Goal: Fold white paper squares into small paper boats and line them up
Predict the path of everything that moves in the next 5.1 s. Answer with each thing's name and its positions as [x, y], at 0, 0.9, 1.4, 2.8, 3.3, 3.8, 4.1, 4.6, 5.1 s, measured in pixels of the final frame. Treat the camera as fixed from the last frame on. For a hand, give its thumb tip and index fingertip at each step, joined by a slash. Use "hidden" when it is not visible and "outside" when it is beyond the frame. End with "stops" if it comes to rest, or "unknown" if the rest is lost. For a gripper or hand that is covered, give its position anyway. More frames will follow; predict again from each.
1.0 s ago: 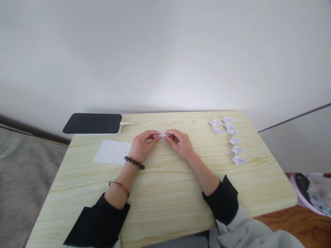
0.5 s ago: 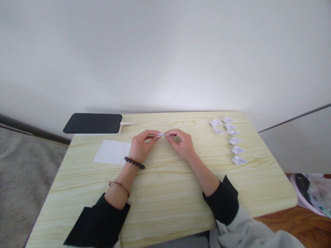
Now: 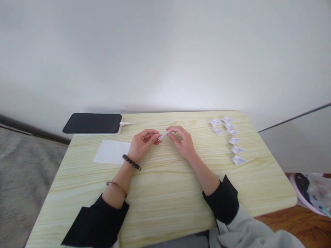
left hand: [160, 135]/[159, 133] [163, 141]/[163, 141] [163, 141]/[162, 140] [162, 138]/[162, 137] [163, 139]/[164, 142] [159, 137]/[160, 138] stops

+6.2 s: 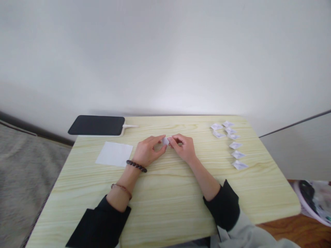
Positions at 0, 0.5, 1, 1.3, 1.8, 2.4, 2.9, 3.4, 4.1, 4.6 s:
left hand: [165, 146]/[166, 137] [163, 145]/[164, 136] [163, 145]/[165, 134] [160, 143]/[164, 135] [163, 143]/[164, 137] [163, 144]/[165, 140] [164, 144]/[164, 140] [164, 144]/[165, 141] [160, 142]/[161, 146] [162, 141]/[163, 136]
right hand: [169, 139]/[168, 143] [167, 142]/[166, 143] [169, 141]/[168, 144] [168, 141]/[167, 142] [167, 143]/[165, 143] [166, 142]/[169, 145] [168, 141]/[171, 145] [165, 143]/[170, 146] [171, 142]/[167, 135] [170, 144]/[164, 140]

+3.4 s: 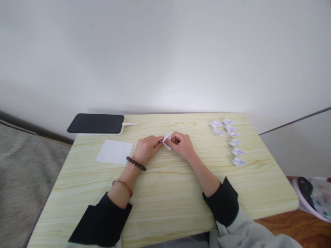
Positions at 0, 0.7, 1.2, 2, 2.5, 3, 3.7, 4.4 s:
folded white paper: [167, 141] [162, 135] [164, 135] [161, 139] [162, 137] [160, 136] [160, 138] [162, 139]
left hand: [164, 142]/[164, 139] [160, 140]/[160, 144] [162, 139]/[162, 134] [161, 141]/[162, 133] [161, 138]/[162, 130] [163, 139]/[158, 127] [162, 142]/[162, 132] [163, 139]/[163, 136]
right hand: [165, 140]/[170, 144] [171, 139]/[167, 132] [169, 142]/[163, 138] [165, 140]/[164, 135] [166, 138]/[165, 137] [167, 138]/[161, 136] [167, 141]/[159, 137] [167, 140]/[164, 137]

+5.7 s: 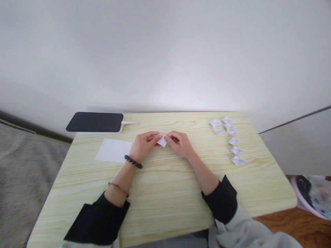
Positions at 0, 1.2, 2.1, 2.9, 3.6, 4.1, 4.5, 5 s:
left hand: [164, 136]/[163, 135] [168, 143]/[166, 144] [165, 137]/[164, 138] [166, 141]/[163, 142] [162, 140]/[164, 138] [161, 140]/[163, 138] [159, 137]/[159, 137] [159, 137]/[162, 135]

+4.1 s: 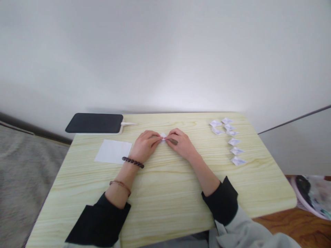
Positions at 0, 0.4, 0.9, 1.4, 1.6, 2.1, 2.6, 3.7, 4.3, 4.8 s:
left hand: [161, 140]/[163, 139] [158, 138]/[159, 138] [159, 138]/[162, 136] [160, 138]/[160, 139] [160, 138]/[160, 139] [158, 138]/[157, 135] [160, 139]/[160, 134] [161, 136]/[159, 136] [161, 139]/[161, 137] [159, 136]/[157, 135]

